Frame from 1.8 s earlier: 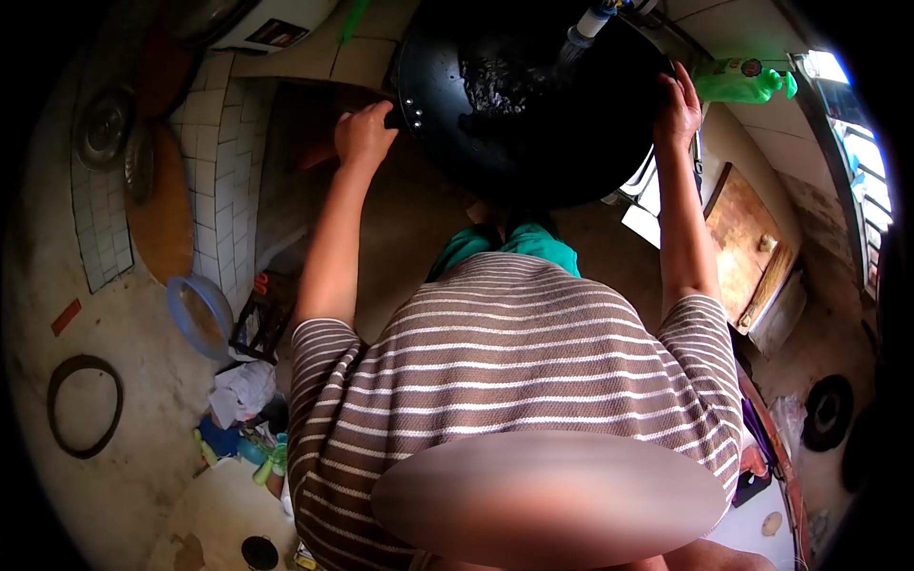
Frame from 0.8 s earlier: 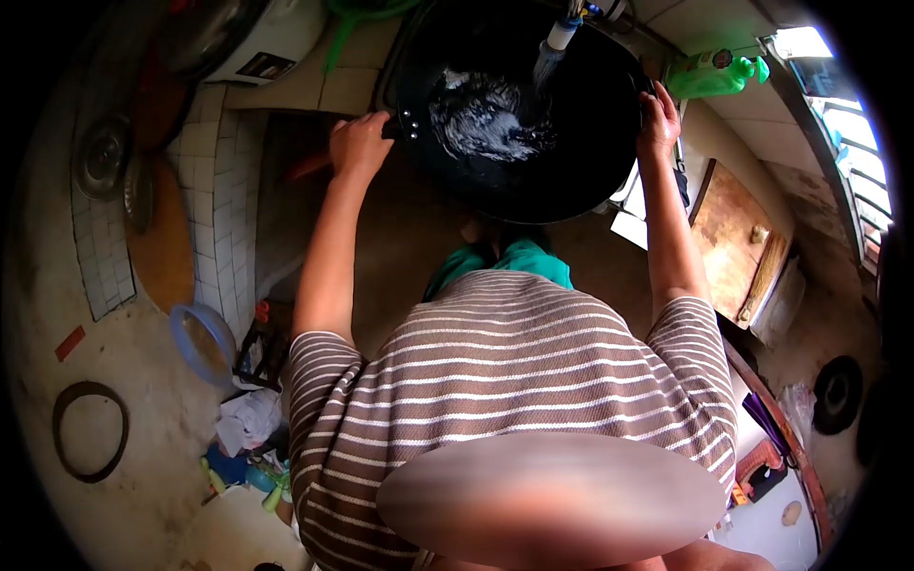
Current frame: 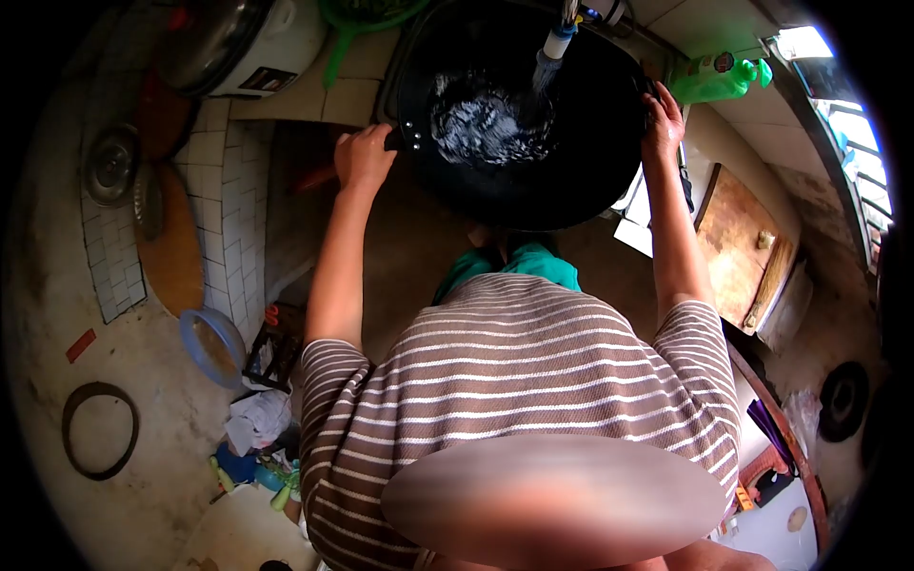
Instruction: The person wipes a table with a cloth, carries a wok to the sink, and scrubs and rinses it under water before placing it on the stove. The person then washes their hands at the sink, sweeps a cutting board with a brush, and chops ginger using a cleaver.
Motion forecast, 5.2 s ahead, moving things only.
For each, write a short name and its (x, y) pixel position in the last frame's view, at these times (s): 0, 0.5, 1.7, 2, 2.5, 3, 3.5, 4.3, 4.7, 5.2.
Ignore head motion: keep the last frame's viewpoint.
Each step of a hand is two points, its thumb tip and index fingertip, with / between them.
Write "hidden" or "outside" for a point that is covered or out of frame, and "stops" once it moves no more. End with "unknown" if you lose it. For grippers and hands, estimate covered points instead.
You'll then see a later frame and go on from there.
black wok with red handle: (520, 113) (508, 91) (564, 218) (586, 349) (541, 480) (506, 538) (522, 559) outside (590, 570) outside
left hand: (388, 151)/(387, 129) (357, 80)/(365, 62) (373, 158)/(369, 137) (495, 247)/(505, 235) (555, 430)/(568, 424) (540, 514)/(550, 512) (544, 532)/(550, 527) (577, 559)/(581, 556) stops
right hand: (647, 96)/(655, 83) (595, 97)/(595, 88) (660, 180)/(653, 168) (660, 338)/(662, 328) (555, 473)/(558, 469) (489, 527)/(492, 525) (486, 555)/(487, 554) outside (598, 569)/(599, 569) outside/(609, 570)

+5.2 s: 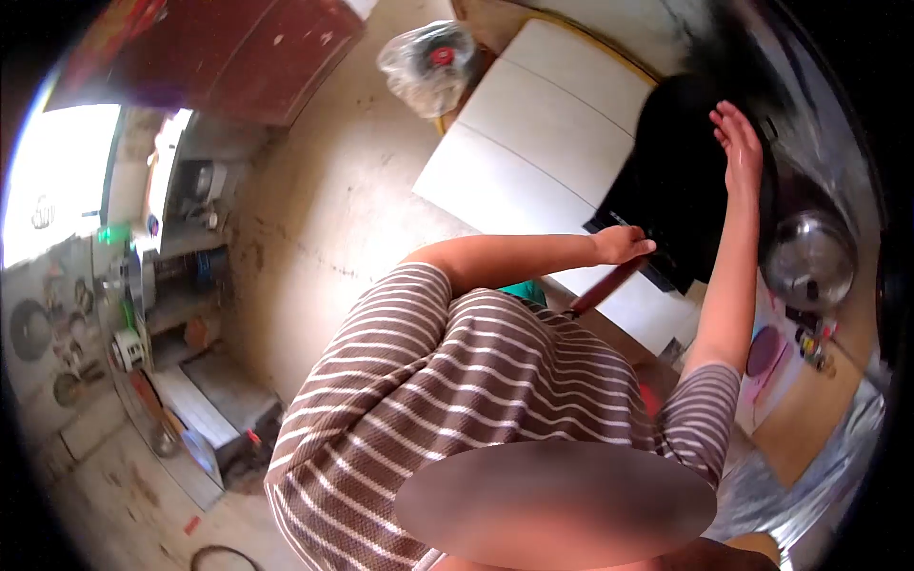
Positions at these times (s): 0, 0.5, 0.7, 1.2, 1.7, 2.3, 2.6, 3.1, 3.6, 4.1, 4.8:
black wok with red handle: (691, 174) (646, 198) (646, 198) hidden hidden hidden hidden hidden hidden hidden hidden
left hand: (650, 248)/(637, 239) (366, 237)/(370, 230) (287, 274)/(293, 273) (235, 324)/(240, 325) (180, 301)/(182, 299) (140, 270)/(142, 267) (136, 266)/(138, 264) (125, 255)/(127, 254) (124, 253)/(126, 251) (123, 258)/(124, 256) (118, 282)/(120, 281)
right hand: (726, 116)/(723, 104) (421, 209)/(418, 210) (313, 246)/(316, 252) (214, 272)/(224, 275) (172, 252)/(175, 253) (130, 236)/(134, 239) (121, 219)/(124, 220) (91, 199)/(92, 198) (93, 201)/(93, 200) (96, 215)/(97, 217) (117, 281)/(120, 283)

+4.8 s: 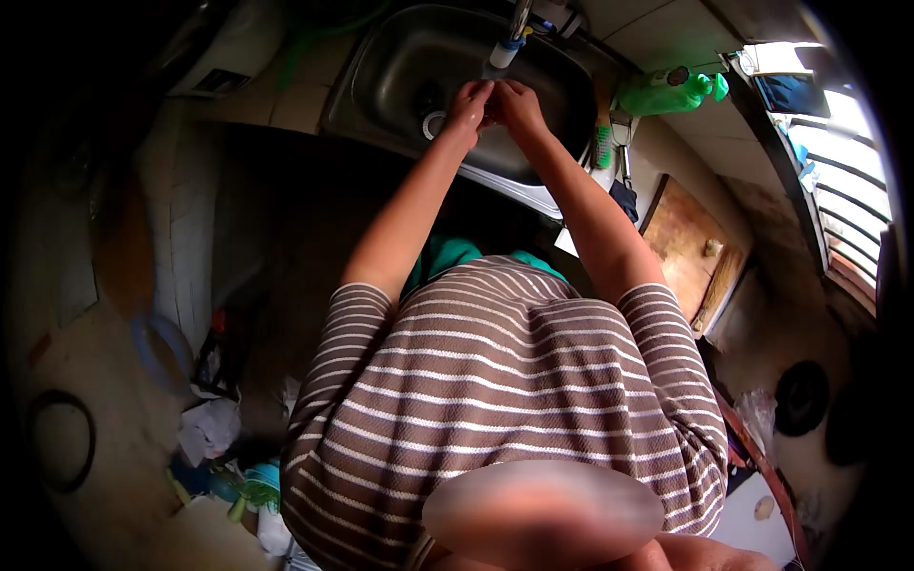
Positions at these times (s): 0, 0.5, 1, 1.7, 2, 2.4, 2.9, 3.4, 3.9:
small piece of ginger: hidden hidden hidden (467, 107) (470, 100) (479, 93) (496, 93) (486, 92) hidden
left hand: (489, 83)/(491, 87) (478, 79)/(483, 89) (487, 88)/(483, 93) (367, 45)/(372, 29) (366, 49)/(370, 44) (466, 82)/(470, 78) (493, 79)/(499, 82) (488, 81)/(491, 81) outside
right hand: (495, 81)/(485, 86) (480, 86)/(474, 92) (488, 92)/(483, 102) (473, 101)/(471, 103) (474, 101)/(470, 104) (495, 89)/(486, 92) (507, 87)/(502, 83) (493, 85)/(486, 88) (481, 77)/(475, 81)

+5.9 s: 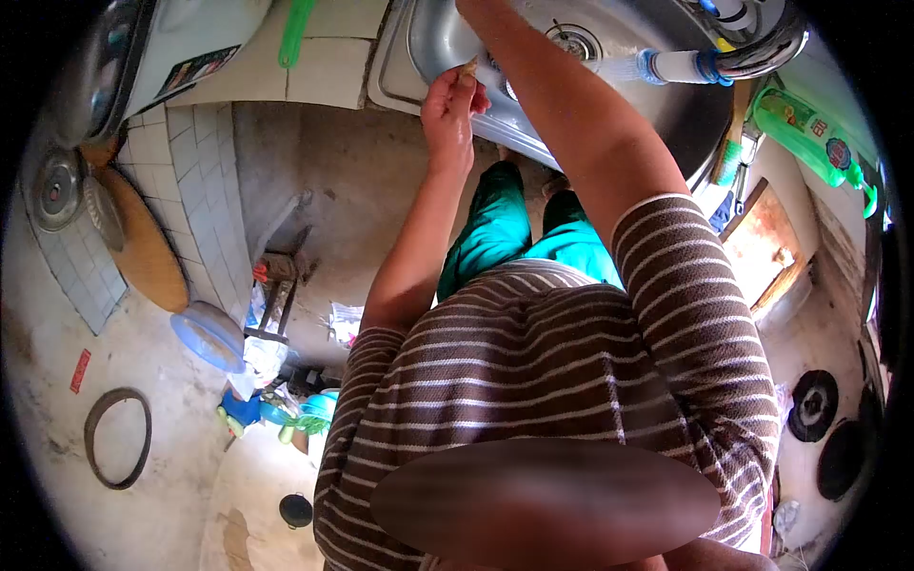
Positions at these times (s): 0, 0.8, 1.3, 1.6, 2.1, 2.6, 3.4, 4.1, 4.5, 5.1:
straw hand brush: (777, 287) (777, 287) (777, 287) (777, 287) (777, 287) (777, 287) (777, 287) (777, 287) (777, 293) (752, 294)
small piece of ginger: (468, 67) (616, 71) hidden hidden hidden hidden (623, 129) (696, 275) (710, 314) (717, 314)
left hand: (467, 78)/(472, 73) (611, 68)/(617, 79) (638, 64)/(637, 70) (637, 55)/(639, 65) (635, 41)/(644, 46) (640, 82)/(631, 85) (624, 130)/(628, 127) (696, 282)/(695, 271) (710, 319)/(708, 310) (717, 319)/(716, 309)
right hand: outside (627, 76)/(607, 62) (644, 55)/(626, 52) (641, 65)/(626, 57) (620, 43)/(624, 33) outside (652, 164)/(659, 141) (721, 313)/(721, 303) (753, 311)/(762, 314) (731, 314)/(738, 306)

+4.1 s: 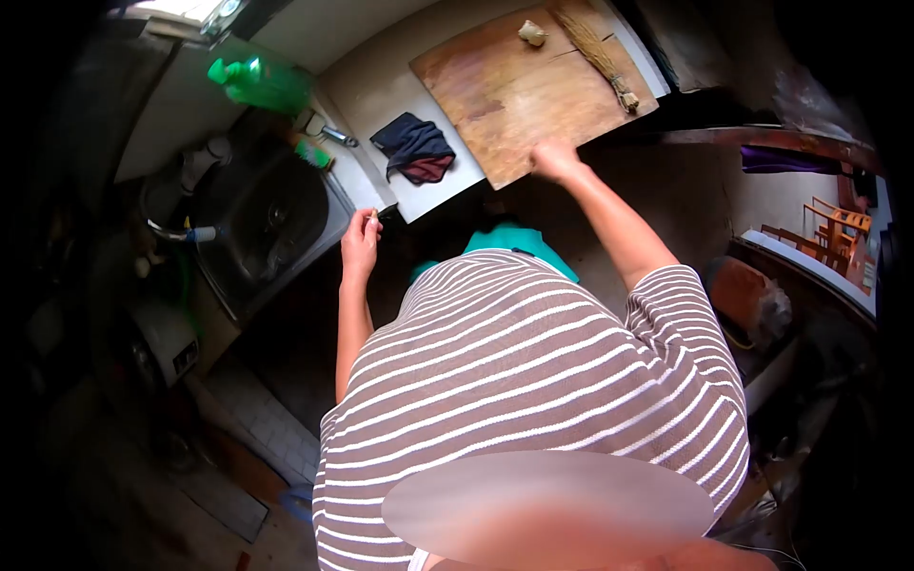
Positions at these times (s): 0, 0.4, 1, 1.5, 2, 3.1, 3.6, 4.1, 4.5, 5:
straw hand brush: (596, 56) (596, 47) (555, 94) (558, 66) (674, 123) (601, 76) stops
steel cleaver: hidden hidden hidden hidden hidden hidden hidden (62, 121) (253, 125) (547, 107)
small piece of ginger: (373, 214) (449, 196) (475, 178) (470, 170) (486, 165) (407, 187) (331, 232) (334, 228) (379, 215) (493, 157)
left hand: (374, 218)/(374, 212) (450, 199)/(447, 195) (476, 182)/(472, 177) (471, 175)/(467, 172) (488, 166)/(484, 164) (409, 196)/(413, 191) (331, 238)/(337, 229) (333, 234)/(339, 224) (381, 218)/(383, 212) (493, 161)/(489, 156)
right hand: (525, 158)/(521, 152) (611, 91)/(624, 76) (572, 133)/(577, 118) (566, 115)/(574, 101) (635, 152)/(641, 149) (446, 48)/(441, 40) (106, 60)/(127, 20) unknown

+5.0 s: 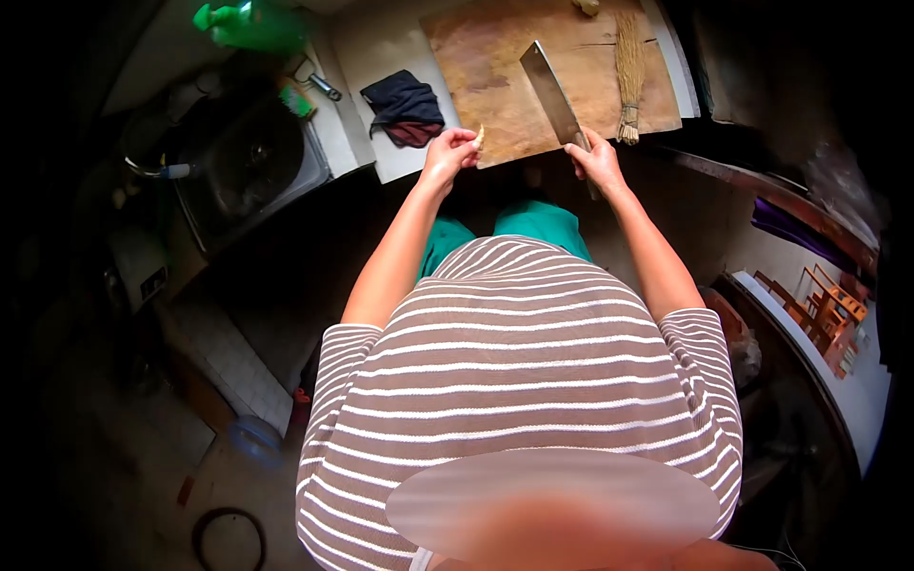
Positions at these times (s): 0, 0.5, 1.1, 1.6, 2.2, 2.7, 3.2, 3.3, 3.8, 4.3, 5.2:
steel cleaver: (553, 97) (567, 87) (559, 91) (521, 108) (514, 104) (504, 102) (506, 101) (509, 101) (503, 101) (539, 93) (534, 101)
small piece of ginger: (478, 137) (522, 116) (517, 116) (511, 112) (508, 114) hidden hidden hidden hidden (521, 115) (527, 112)
left hand: (477, 141)/(475, 135) (515, 119)/(516, 113) (514, 125)/(516, 117) (510, 121)/(511, 118) (507, 122)/(509, 117) (505, 123)/(508, 118) (505, 123)/(509, 118) (506, 123)/(509, 118) (504, 124)/(508, 120) (510, 122)/(513, 117) (520, 115)/(522, 110)
right hand: (565, 146)/(568, 130) (584, 127)/(589, 114) (577, 129)/(575, 117) (567, 143)/(555, 124) (552, 136)/(543, 120) (543, 138)/(534, 122) (545, 137)/(537, 123) (546, 135)/(538, 119) (538, 138)/(532, 124) (563, 138)/(559, 125) (570, 140)/(563, 124)

